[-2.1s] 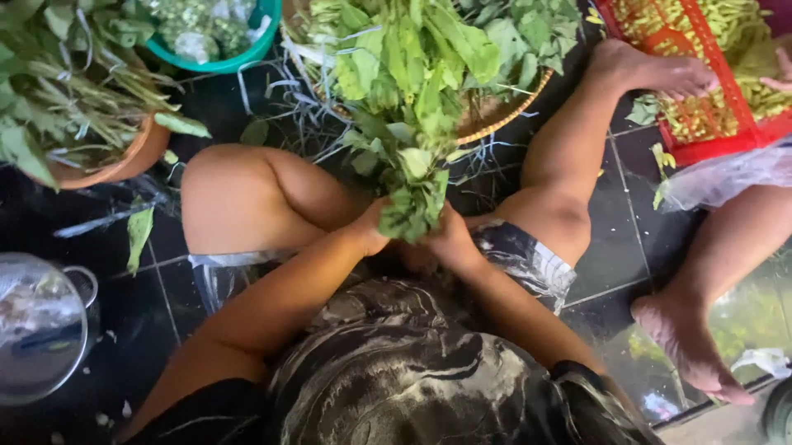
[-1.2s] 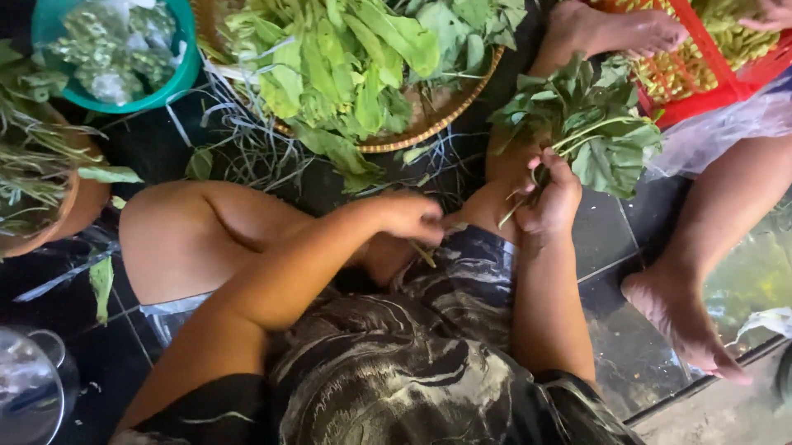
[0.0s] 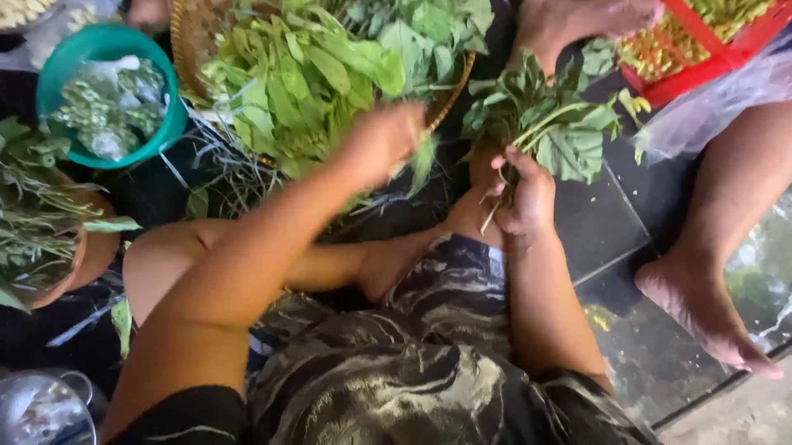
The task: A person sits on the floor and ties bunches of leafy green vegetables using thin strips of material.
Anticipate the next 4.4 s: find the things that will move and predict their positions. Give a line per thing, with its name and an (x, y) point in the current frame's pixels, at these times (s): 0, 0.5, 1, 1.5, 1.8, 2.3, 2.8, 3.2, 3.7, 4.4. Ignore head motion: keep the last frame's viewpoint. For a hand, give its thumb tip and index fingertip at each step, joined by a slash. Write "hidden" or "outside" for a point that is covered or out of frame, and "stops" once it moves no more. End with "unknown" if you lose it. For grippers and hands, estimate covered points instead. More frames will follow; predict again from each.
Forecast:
bunch of dark leafy greens: (542, 126) (534, 119) (518, 113) (160, 217) (119, 339) (156, 291) (144, 302) (152, 287) (151, 297) (150, 304)
thin pale tying strip: hidden hidden (390, 156) (191, 307) (209, 365) (165, 297) (175, 335) (165, 321) (164, 296) (192, 305)
loose light green leaf with pale stalk: (421, 155) (425, 10) stops
left hand: (410, 140)/(417, 138) (418, 141)/(416, 134) (376, 159)/(371, 160) (187, 324)/(179, 319) (196, 342)/(207, 332) (195, 322)/(161, 316) (203, 312)/(166, 304) (197, 313)/(185, 313) (197, 298)/(189, 299) (218, 307)/(213, 301)
right hand: (514, 148)/(506, 158) (500, 142)/(493, 157) (487, 137)/(478, 153) (196, 301)/(246, 302) (90, 414)/(42, 388) (216, 312)/(223, 286) (167, 352)/(178, 290) (228, 303)/(196, 287) (220, 317)/(212, 315) (187, 317)/(181, 320)

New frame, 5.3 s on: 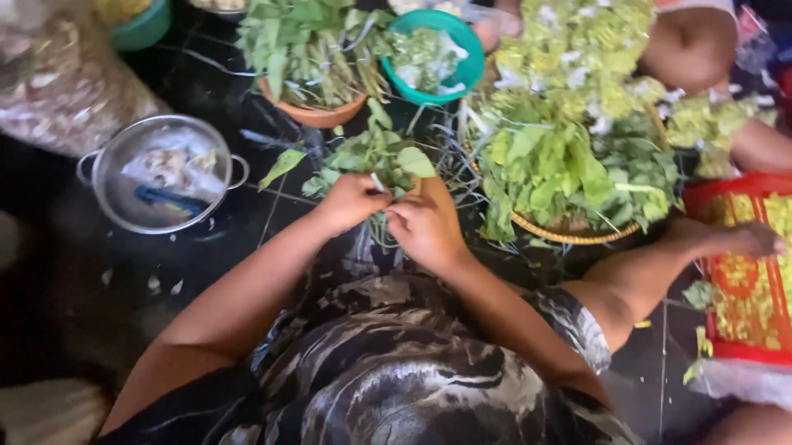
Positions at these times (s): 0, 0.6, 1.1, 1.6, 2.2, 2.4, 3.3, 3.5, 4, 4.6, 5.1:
thin pale tying strip: (381, 189) (390, 203) (389, 203) (389, 206) (385, 207) (390, 210) (378, 201) (376, 207) (378, 211) (388, 213) (384, 215)
left hand: (390, 203)/(388, 201) (391, 209)/(392, 203) (385, 205)/(392, 203) (387, 212)/(388, 209) (378, 203)/(374, 204) (384, 214)/(376, 217) (378, 218)/(372, 180) (373, 217)/(372, 181) (376, 216)/(367, 190) (378, 210)/(381, 205) (376, 219)/(373, 217)
right hand: (390, 213)/(389, 212) (393, 205)/(399, 199) (399, 205)/(401, 196) (414, 197)/(417, 205) (407, 215)/(409, 215) (409, 220)/(411, 217) (387, 206)/(384, 203) (381, 209)/(379, 206) (383, 213)/(384, 206) (390, 208)/(385, 209) (395, 213)/(396, 210)

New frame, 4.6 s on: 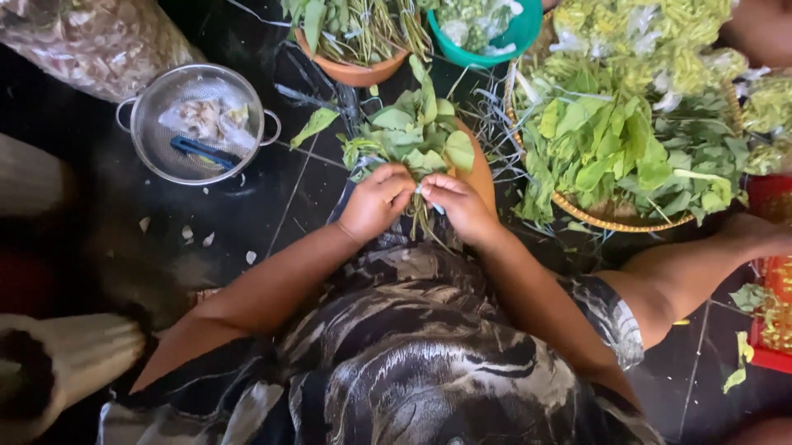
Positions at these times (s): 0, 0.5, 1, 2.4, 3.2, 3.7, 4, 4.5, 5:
bunch of dark leafy greens: hidden hidden hidden hidden (702, 183) (750, 166) outside (781, 196) outside
left hand: (412, 188)/(415, 183) (409, 198)/(406, 196) (414, 187)/(390, 172) (647, 227)/(687, 198) (582, 209)/(615, 178) (580, 216)/(609, 183) (582, 219)/(608, 188) (580, 221)/(606, 191) (651, 218)/(664, 156)
right hand: (424, 187)/(419, 189) (430, 192)/(431, 189) (442, 200)/(437, 193) (632, 262)/(628, 262) (639, 169)/(633, 165) (779, 149)/(777, 143) outside outside outside

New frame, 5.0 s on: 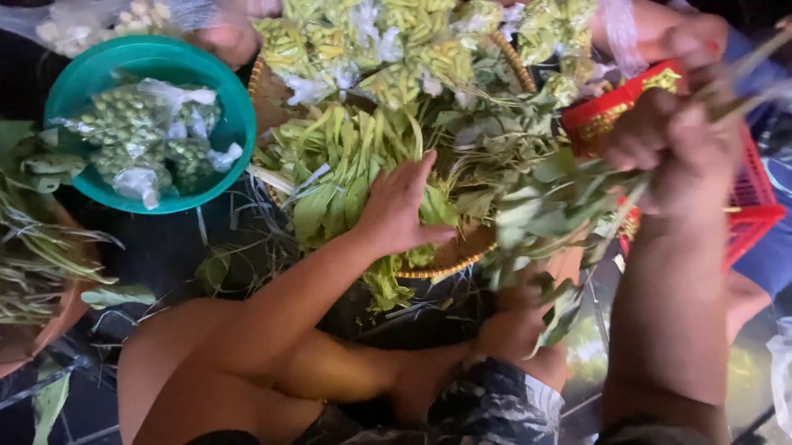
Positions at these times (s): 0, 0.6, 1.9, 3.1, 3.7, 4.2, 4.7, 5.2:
bunch of dark leafy greens: (582, 210) (503, 336) (573, 343) (482, 356) (515, 152) (530, 146) (529, 142) (594, 128)
left hand: (458, 235)/(432, 147) (515, 288)/(543, 270) (527, 278)/(540, 289) (527, 316)/(541, 266) (401, 177)/(407, 136) (393, 157)/(400, 114) (396, 173)/(405, 126) (399, 188)/(406, 142)
right hand: (679, 119)/(683, 43) (534, 333)/(506, 301) (623, 293)/(614, 284) (488, 313)/(501, 262) (472, 151)/(473, 146) (558, 112)/(558, 107) (574, 82)/(564, 93) (518, 142)/(508, 113)

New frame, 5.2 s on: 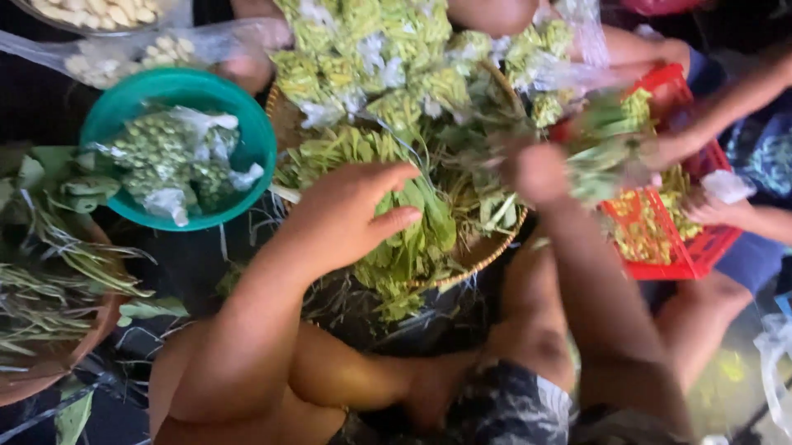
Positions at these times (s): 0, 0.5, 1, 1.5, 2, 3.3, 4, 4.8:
bunch of dark leafy greens: (575, 148) (610, 155) (587, 217) (243, 263) (221, 201) (115, 387) (143, 394) (155, 361)
left hand: (411, 212)/(414, 170) (424, 224)/(428, 180) (530, 320)/(553, 335) (319, 282)/(340, 294) (265, 247)/(274, 267) (185, 423)/(167, 418) (135, 429)/(135, 430) outside/(87, 444)
right hand: (507, 163)/(496, 137) (730, 98)/(739, 92) (641, 192)/(647, 177) (373, 382)/(360, 366) (416, 176)/(418, 179) outside/(196, 441) (157, 439)/(154, 442) (164, 418)/(163, 413)

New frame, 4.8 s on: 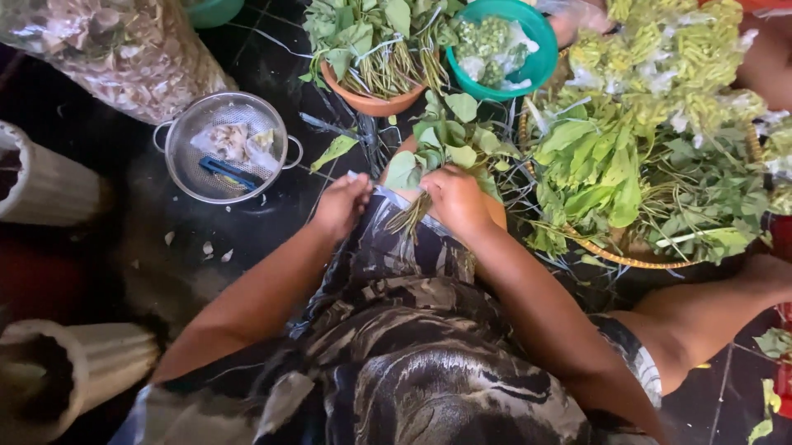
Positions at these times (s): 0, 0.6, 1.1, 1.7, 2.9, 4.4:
thin pale tying strip: (356, 178) (416, 187) (466, 167) (455, 182) (434, 189) (435, 194)
left hand: (365, 176)/(366, 181) (415, 174)/(413, 173) (452, 193)/(450, 168) (449, 190)/(454, 188) (435, 180)/(437, 175) (432, 188)/(431, 184)
right hand: (421, 183)/(420, 183) (424, 184)/(420, 182) (451, 181)/(446, 177) (447, 192)/(447, 186) (433, 194)/(436, 189) (445, 201)/(448, 193)

